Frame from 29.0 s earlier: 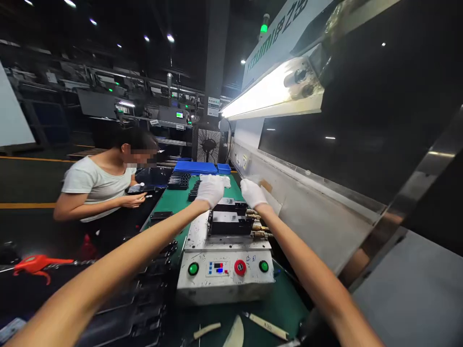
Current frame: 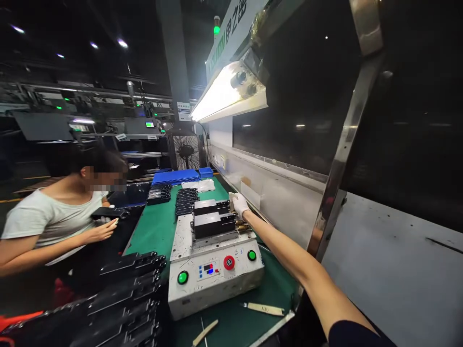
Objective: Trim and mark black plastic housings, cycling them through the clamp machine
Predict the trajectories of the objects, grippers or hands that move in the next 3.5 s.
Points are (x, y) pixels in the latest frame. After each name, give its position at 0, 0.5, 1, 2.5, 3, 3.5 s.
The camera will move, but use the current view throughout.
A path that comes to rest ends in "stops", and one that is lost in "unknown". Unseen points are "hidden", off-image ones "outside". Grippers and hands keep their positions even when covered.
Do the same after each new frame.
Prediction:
cream half-round piece: hidden (229, 189) (168, 224) outside stops
cream-handled trimming knife: (264, 308) (264, 308) (264, 308) outside outside outside

